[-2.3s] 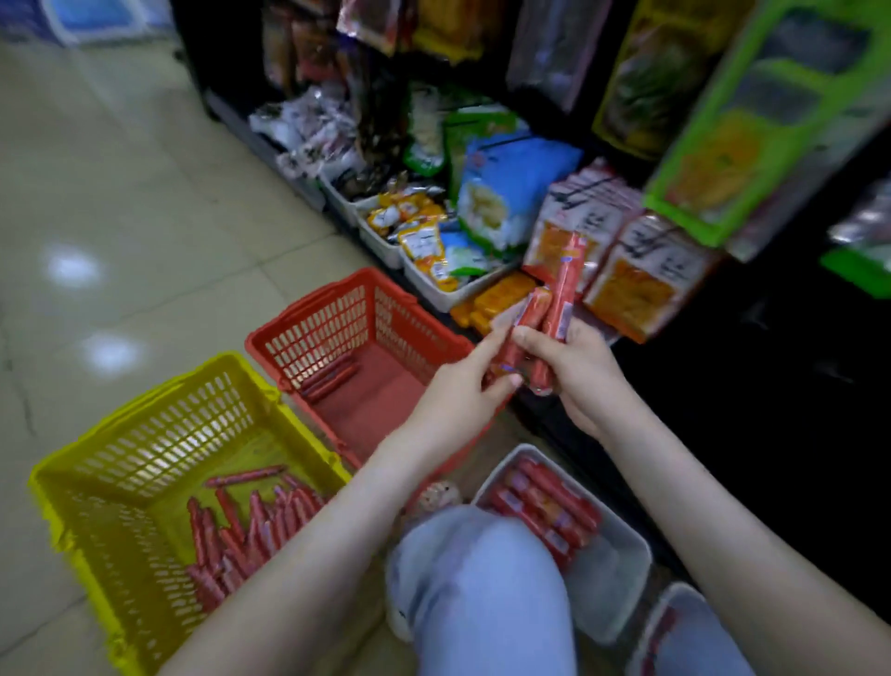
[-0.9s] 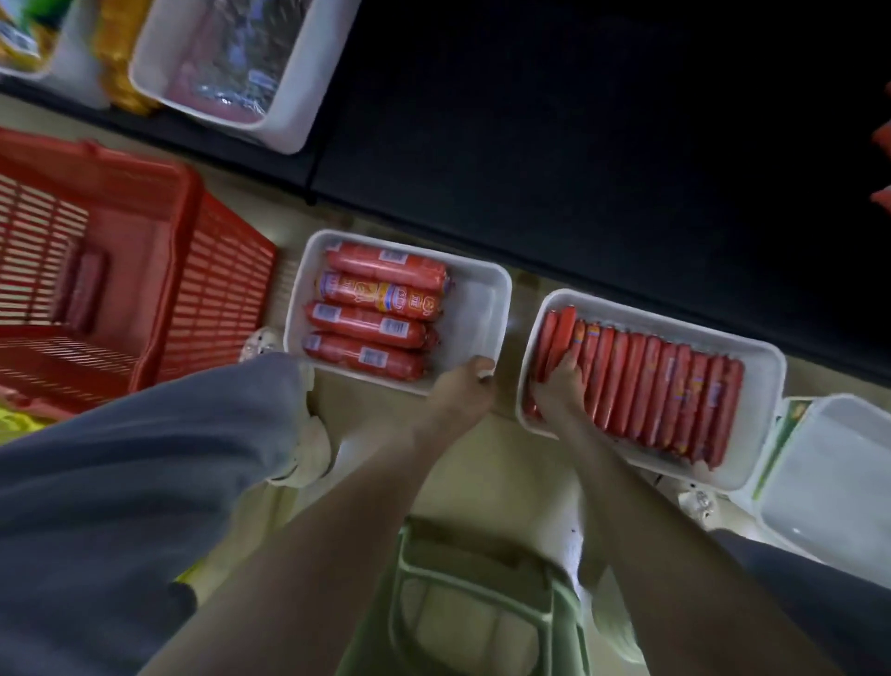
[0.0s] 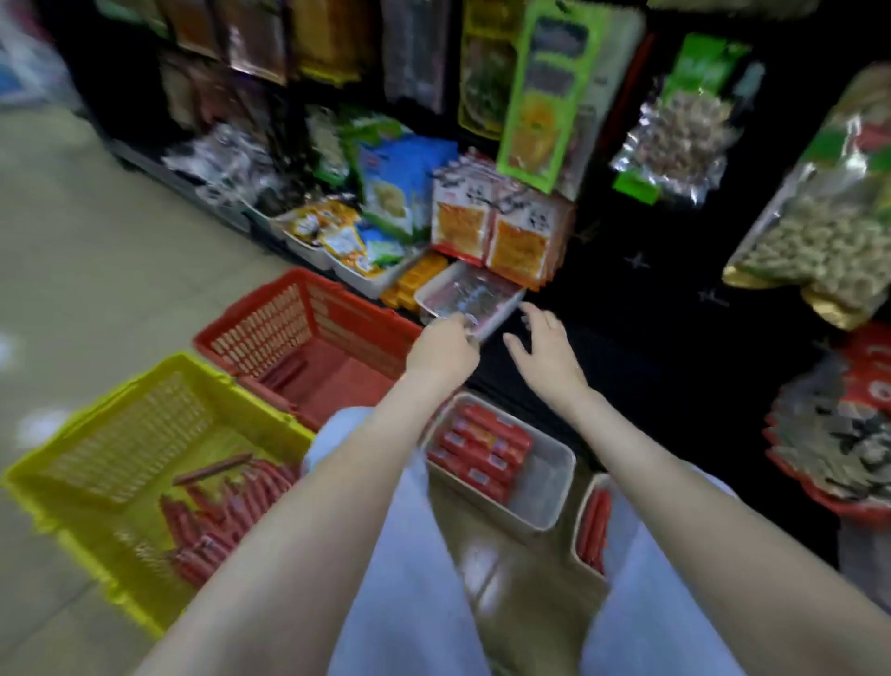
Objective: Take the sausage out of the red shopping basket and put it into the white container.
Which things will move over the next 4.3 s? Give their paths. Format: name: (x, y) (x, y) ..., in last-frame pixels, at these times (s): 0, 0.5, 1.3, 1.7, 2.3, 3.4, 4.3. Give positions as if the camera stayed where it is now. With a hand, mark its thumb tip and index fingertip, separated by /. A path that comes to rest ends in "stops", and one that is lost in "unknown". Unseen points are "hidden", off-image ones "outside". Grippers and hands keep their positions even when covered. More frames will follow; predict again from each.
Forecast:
red shopping basket: (317, 355) (317, 355) (345, 374) (383, 392) (364, 382) (363, 381) (354, 379)
bunch of three red sausages: (283, 371) (283, 371) (283, 371) (283, 371) (318, 387) (347, 400) (319, 388)
left hand: (468, 331)/(463, 319) (226, 354)/(224, 341) (318, 402)/(304, 420) (276, 376)/(277, 382) (268, 376)/(272, 383) stops
right hand: (508, 333)/(521, 302) (316, 284)/(309, 242) (375, 407)/(356, 379) (339, 395)/(312, 365) (310, 422)/(297, 397) (355, 428)/(340, 404) (315, 402)/(294, 380)

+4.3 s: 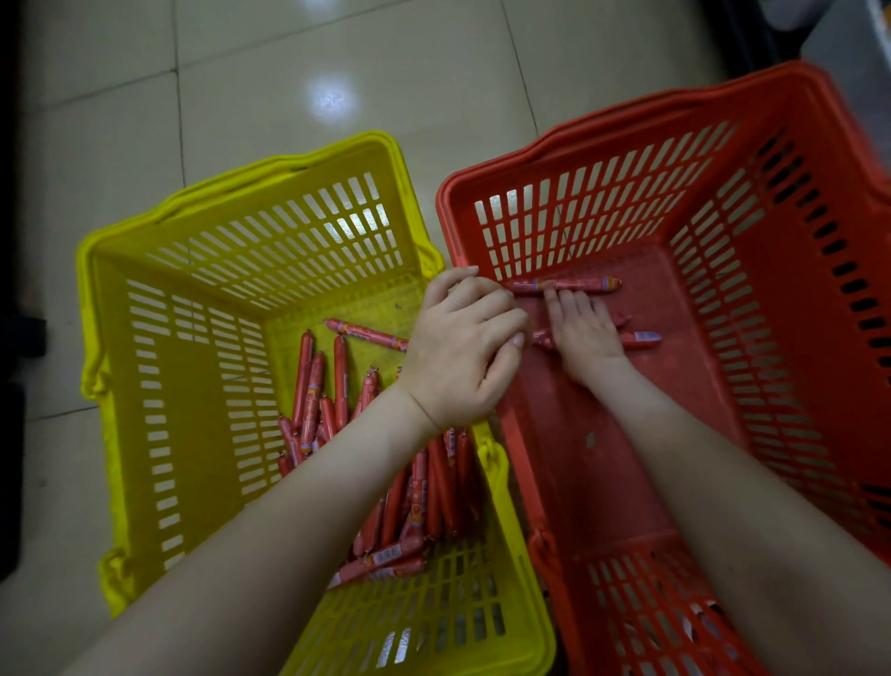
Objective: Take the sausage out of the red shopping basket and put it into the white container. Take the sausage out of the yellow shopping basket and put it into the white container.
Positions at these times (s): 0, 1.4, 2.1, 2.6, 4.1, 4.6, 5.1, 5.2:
bunch of three red sausages: (585, 321) hidden hidden outside hidden hidden hidden hidden

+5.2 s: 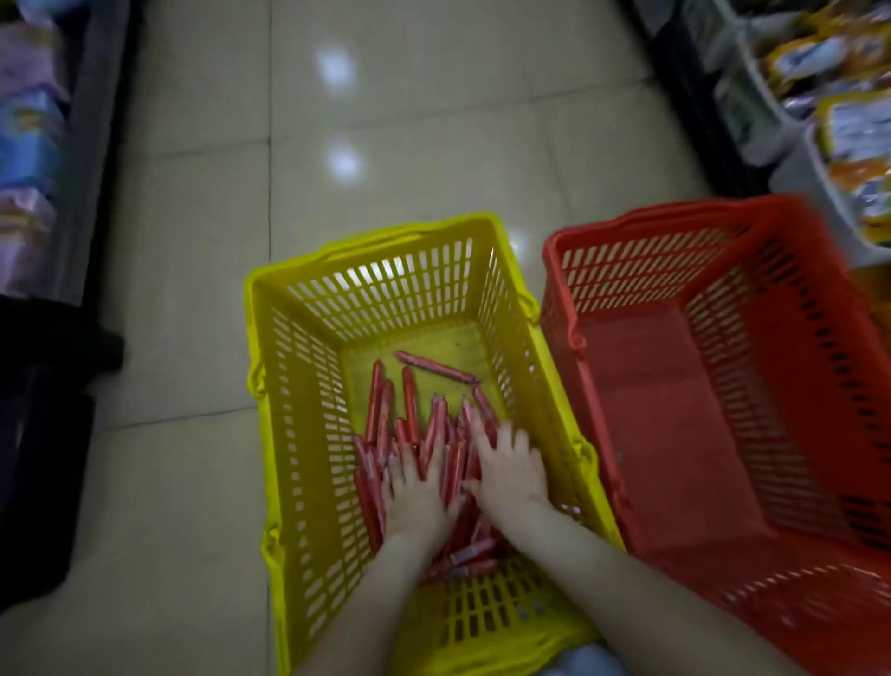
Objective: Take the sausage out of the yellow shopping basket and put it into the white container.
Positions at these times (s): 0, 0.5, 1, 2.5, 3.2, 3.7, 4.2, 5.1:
pair of red sausages: hidden (480, 458) (483, 460) hidden hidden hidden hidden outside
handful of red sausages: hidden (429, 462) (423, 475) hidden hidden hidden hidden outside
left hand: (463, 486)/(436, 431) (465, 490)/(413, 436) (463, 499)/(417, 475) unknown
right hand: (460, 475)/(478, 403) (459, 469)/(497, 419) (469, 468)/(503, 427) unknown

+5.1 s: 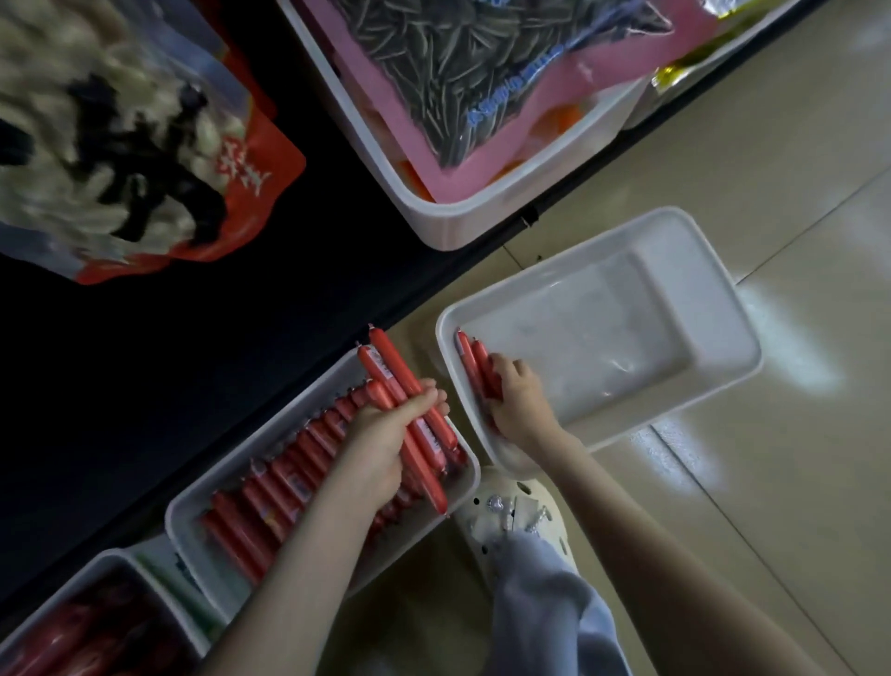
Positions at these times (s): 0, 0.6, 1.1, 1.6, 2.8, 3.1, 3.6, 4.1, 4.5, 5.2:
pair of red sausages: (477, 369) (488, 394) stops
handful of red sausages: (412, 414) (435, 404) (430, 404) (517, 354) (509, 375) (510, 394) (526, 393) stops
left hand: (441, 396)/(438, 385) (462, 383)/(465, 379) (443, 362)/(456, 365) (456, 355)/(411, 308) (465, 396)/(442, 349) (464, 397)/(444, 354) (302, 445)/(313, 390) unknown
right hand: (492, 397)/(490, 362) (525, 371)/(519, 362) (443, 389)/(456, 337) (520, 392)/(516, 341) (473, 405)/(459, 343) (473, 403)/(477, 336) (425, 399)/(418, 329) unknown

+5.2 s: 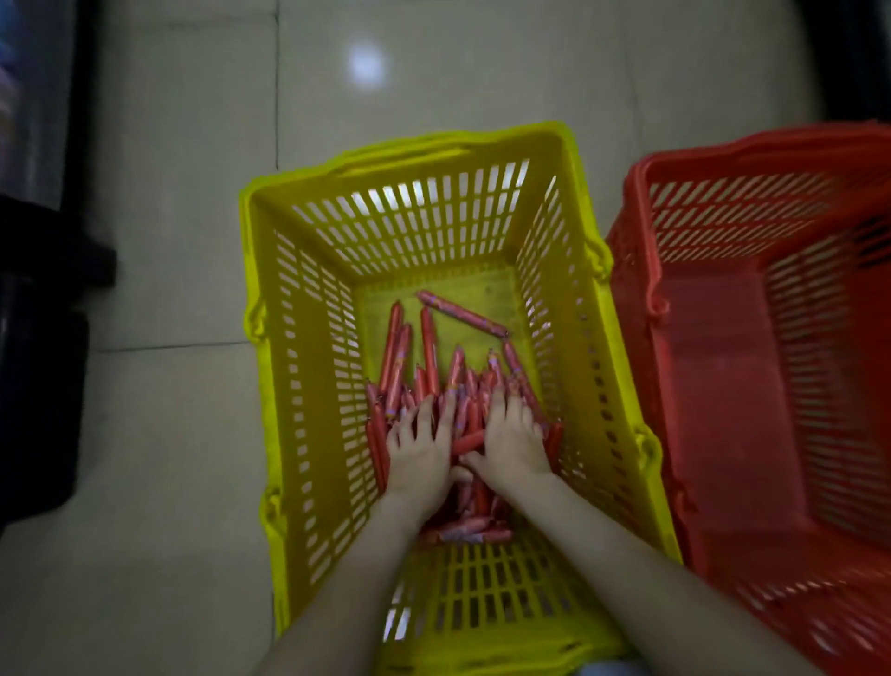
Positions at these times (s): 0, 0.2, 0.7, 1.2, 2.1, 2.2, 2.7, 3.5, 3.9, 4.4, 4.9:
pair of red sausages: hidden (486, 411) (476, 410) (509, 389) hidden hidden hidden outside outside outside outside
handful of red sausages: hidden (435, 408) (426, 411) (452, 410) hidden hidden hidden outside outside outside outside
left hand: (475, 478)/(444, 395) (456, 456)/(428, 392) (433, 430)/(437, 427) (479, 414)/(493, 400) unknown
right hand: (462, 450)/(501, 379) (466, 443)/(482, 375) (463, 416)/(484, 400) (499, 351)/(496, 336) unknown

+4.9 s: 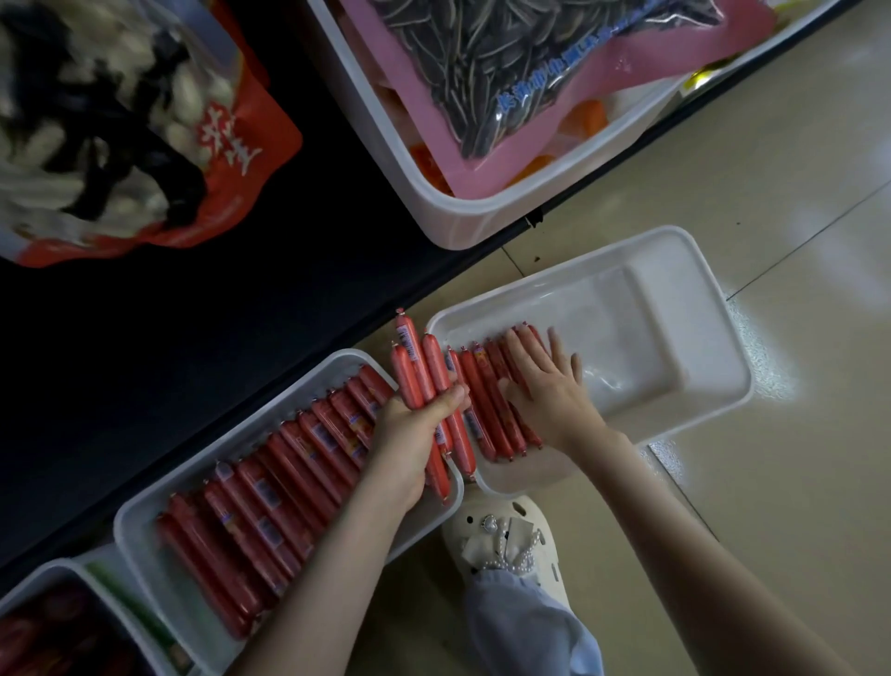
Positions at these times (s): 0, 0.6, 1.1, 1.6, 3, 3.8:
handful of red sausages: (432, 404) (520, 392) (570, 359) (567, 364) hidden hidden
left hand: (467, 390)/(464, 375) (549, 413)/(500, 367) (492, 413)/(449, 351) (476, 408)/(449, 350) unknown
right hand: (497, 371)/(512, 324) (510, 379)/(491, 373) (567, 378)/(577, 352) (554, 381)/(566, 318) unknown

